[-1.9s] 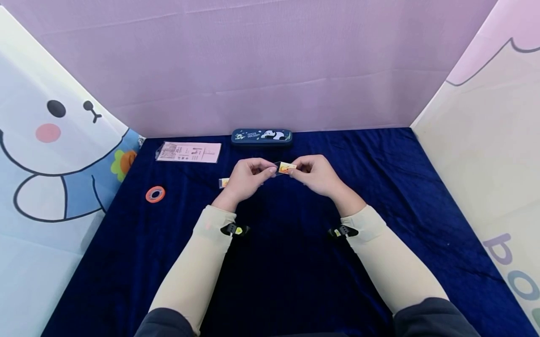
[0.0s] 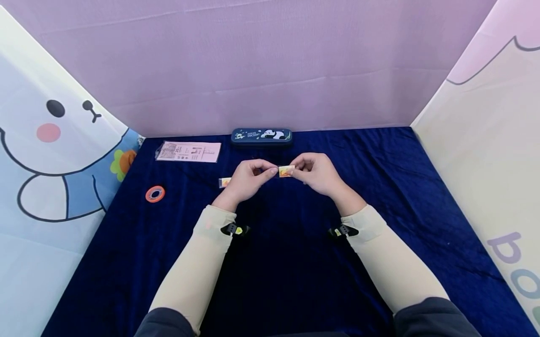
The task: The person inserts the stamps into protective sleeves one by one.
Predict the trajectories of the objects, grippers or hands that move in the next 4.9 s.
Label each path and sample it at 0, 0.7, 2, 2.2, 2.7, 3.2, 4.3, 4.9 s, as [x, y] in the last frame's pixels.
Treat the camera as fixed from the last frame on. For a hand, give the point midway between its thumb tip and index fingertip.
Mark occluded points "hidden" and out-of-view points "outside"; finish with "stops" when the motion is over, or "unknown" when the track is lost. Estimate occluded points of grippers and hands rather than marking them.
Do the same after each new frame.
right hand: [288, 170] [290, 166] [289, 168] [289, 168] [287, 169] [290, 167] [292, 166] [305, 163]

